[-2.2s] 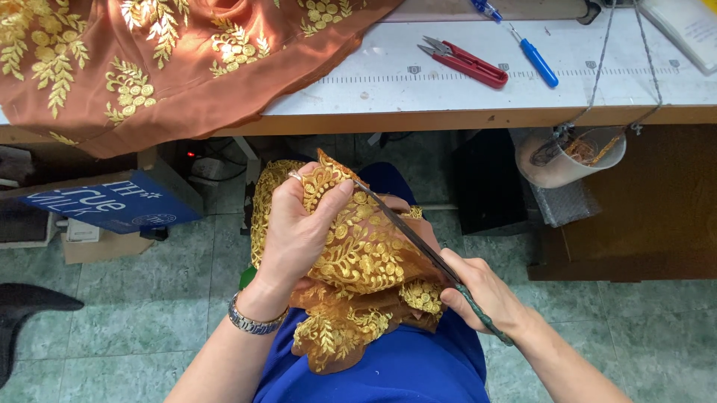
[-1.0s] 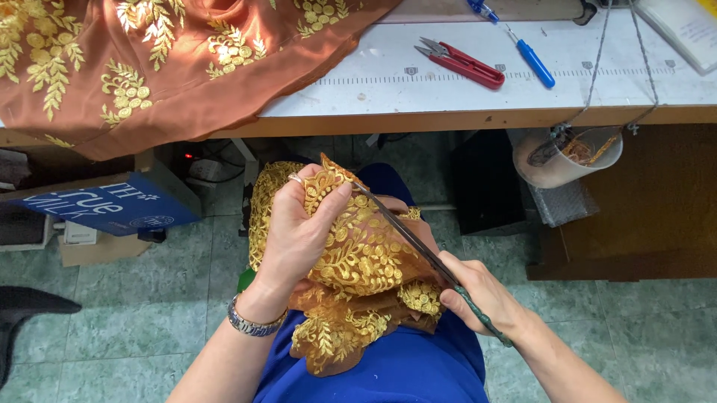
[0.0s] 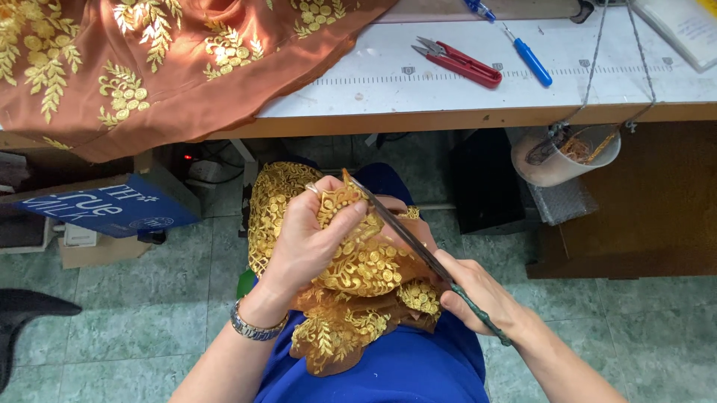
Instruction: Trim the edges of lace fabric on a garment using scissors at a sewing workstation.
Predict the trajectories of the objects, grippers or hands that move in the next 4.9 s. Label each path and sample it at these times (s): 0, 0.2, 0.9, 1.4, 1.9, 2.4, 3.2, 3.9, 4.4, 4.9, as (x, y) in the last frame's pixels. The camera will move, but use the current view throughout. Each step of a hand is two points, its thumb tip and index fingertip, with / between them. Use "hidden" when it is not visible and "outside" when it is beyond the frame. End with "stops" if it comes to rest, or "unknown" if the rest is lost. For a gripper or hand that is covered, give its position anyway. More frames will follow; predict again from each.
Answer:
large green-handled scissors: (435, 264) (433, 262) (430, 263) (429, 265) (429, 267) (428, 267) outside (690, 8) (698, 4) (698, 4)
thin orange strip of lace trimming: hidden hidden hidden hidden hidden hidden (357, 211) (357, 211) (357, 211) (396, 189)
left hand: (363, 203)/(353, 204) (350, 192)/(347, 194) (350, 190)/(350, 191) (353, 193)/(354, 198) (356, 195)/(356, 202) (353, 198)/(353, 200) (326, 225)/(326, 227) (341, 276)/(339, 280) (347, 296)/(342, 292) (269, 320)/(294, 313)
right hand: (445, 299)/(415, 271) (442, 298)/(424, 277) (441, 298)/(402, 256) (440, 298)/(399, 255) (438, 299)/(407, 274) (435, 300)/(413, 285) (691, 170)/outside (676, 12)/outside (379, 204)/(358, 194) (412, 169)/(403, 170)

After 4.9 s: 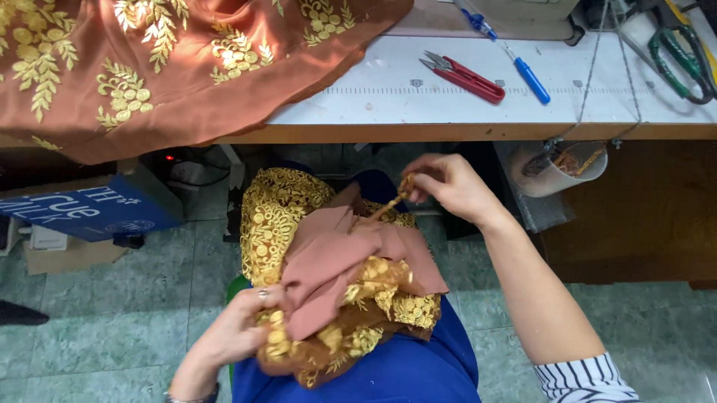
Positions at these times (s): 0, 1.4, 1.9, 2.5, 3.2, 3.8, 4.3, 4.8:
brown garment with gold lace: (334, 274) (336, 275) (338, 274) (325, 278) (321, 280) (254, 315) (243, 263) (362, 277)
thin orange strip of lace trimming: (395, 198) (646, 141) (584, 154) (569, 161) stops
left hand: (262, 330)/(289, 322) (258, 330)/(291, 320) (292, 320)/(294, 317) (240, 294)/(253, 280) (272, 341)/(289, 334) outside/(13, 258) outside (394, 166)/(390, 171)
right hand: (408, 178)/(399, 179) (695, 110)/(699, 90) (609, 152)/(593, 142) (596, 164)/(573, 150) (376, 315)/(359, 279) (328, 319)/(305, 274) (409, 207)/(399, 215) (432, 139)/(423, 105)

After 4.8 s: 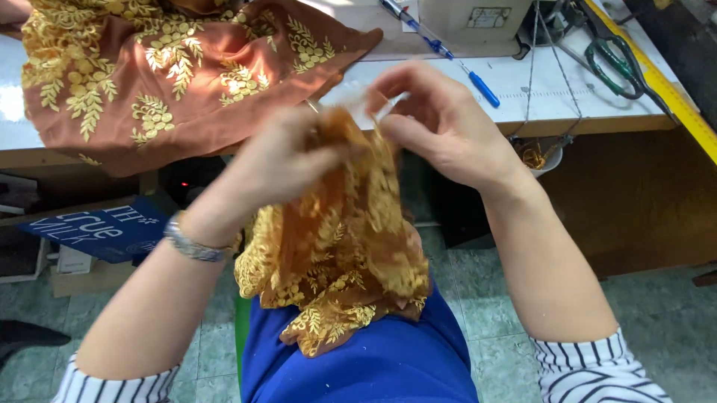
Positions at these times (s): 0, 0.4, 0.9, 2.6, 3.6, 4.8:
brown garment with gold lace: (336, 235) (300, 203) (263, 195) (268, 228) (344, 255) (337, 245)
left hand: (357, 149)/(354, 152) outside outside (62, 157)/(72, 78) (342, 223)/(349, 216) (308, 165)/(310, 183)
right hand: (379, 124)/(372, 100) (361, 260)/(357, 211) (359, 201)/(354, 203) (402, 229)/(404, 238) (377, 191)/(373, 190) (378, 216)/(374, 210)

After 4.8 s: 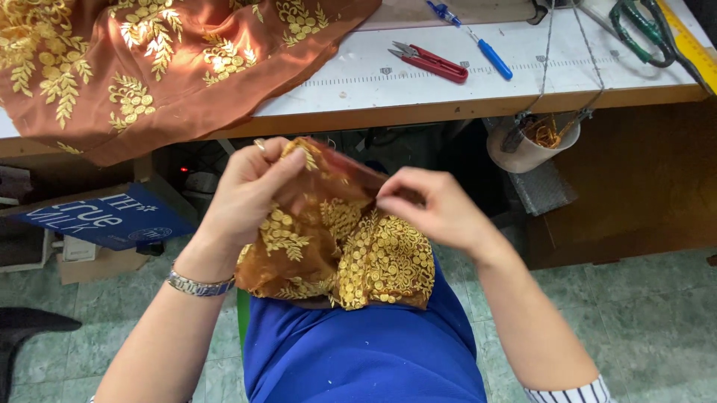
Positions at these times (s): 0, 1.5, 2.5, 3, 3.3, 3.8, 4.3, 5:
brown garment with gold lace: (336, 237) (358, 242) (346, 230) (342, 238) (337, 238) (325, 234) (336, 245) (341, 246)
left hand: (302, 152)/(305, 171) (340, 233)/(337, 177) (394, 257)/(396, 204) (331, 175)/(339, 169) (321, 169)/(331, 173) (268, 159)/(275, 174) (372, 205)/(379, 214) (374, 239)/(369, 211)
right hand: (381, 205)/(376, 198) (399, 249)/(397, 246) (392, 235)/(401, 240) (386, 259)/(383, 241) (379, 242)/(390, 211) (372, 237)/(377, 236) (388, 210)/(386, 211) (400, 254)/(400, 252)

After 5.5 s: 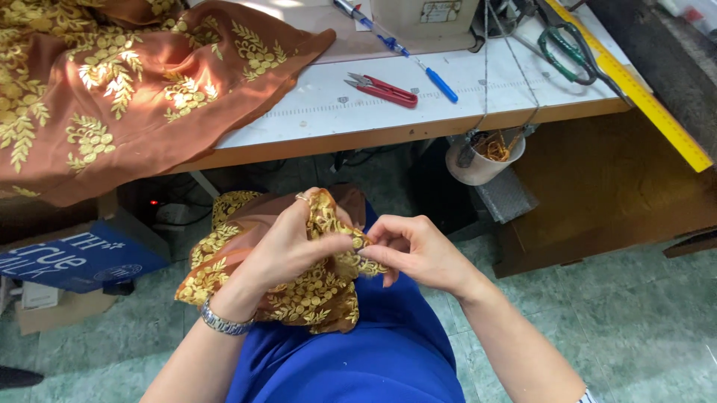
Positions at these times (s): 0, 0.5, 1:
left hand: (361, 245)/(352, 231) (335, 228)/(321, 218) (326, 229)/(312, 222)
right hand: (364, 254)/(365, 251) (566, 57)/(582, 40) (586, 53)/(595, 25)

